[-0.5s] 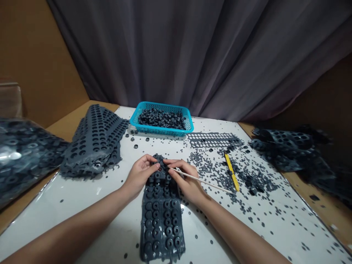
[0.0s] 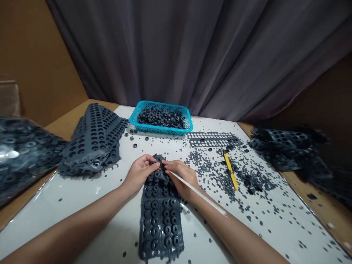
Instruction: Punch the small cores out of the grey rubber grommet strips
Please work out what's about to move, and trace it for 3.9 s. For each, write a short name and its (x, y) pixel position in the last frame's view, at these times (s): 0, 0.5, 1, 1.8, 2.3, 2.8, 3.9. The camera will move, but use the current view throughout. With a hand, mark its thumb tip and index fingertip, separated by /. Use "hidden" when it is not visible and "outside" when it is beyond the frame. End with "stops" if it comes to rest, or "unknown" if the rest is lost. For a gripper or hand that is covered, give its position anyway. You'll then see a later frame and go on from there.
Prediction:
grey rubber grommet strip: (161, 206) (161, 207) (161, 206) (161, 206) (162, 201) (160, 195) (160, 194)
pale wooden stick: (196, 191) (194, 195) (201, 172) (198, 179) (208, 162) (217, 157) outside
left hand: (161, 163)/(155, 163) (162, 164)/(156, 164) (163, 168)/(158, 163) (163, 169)/(158, 164) (160, 167)/(155, 164) (155, 152)/(157, 146) outside/(149, 255)
right hand: (168, 172)/(163, 171) (172, 167)/(165, 165) (171, 163)/(170, 164) (170, 164)/(168, 165) (188, 151)/(187, 154) (192, 151)/(191, 155) outside

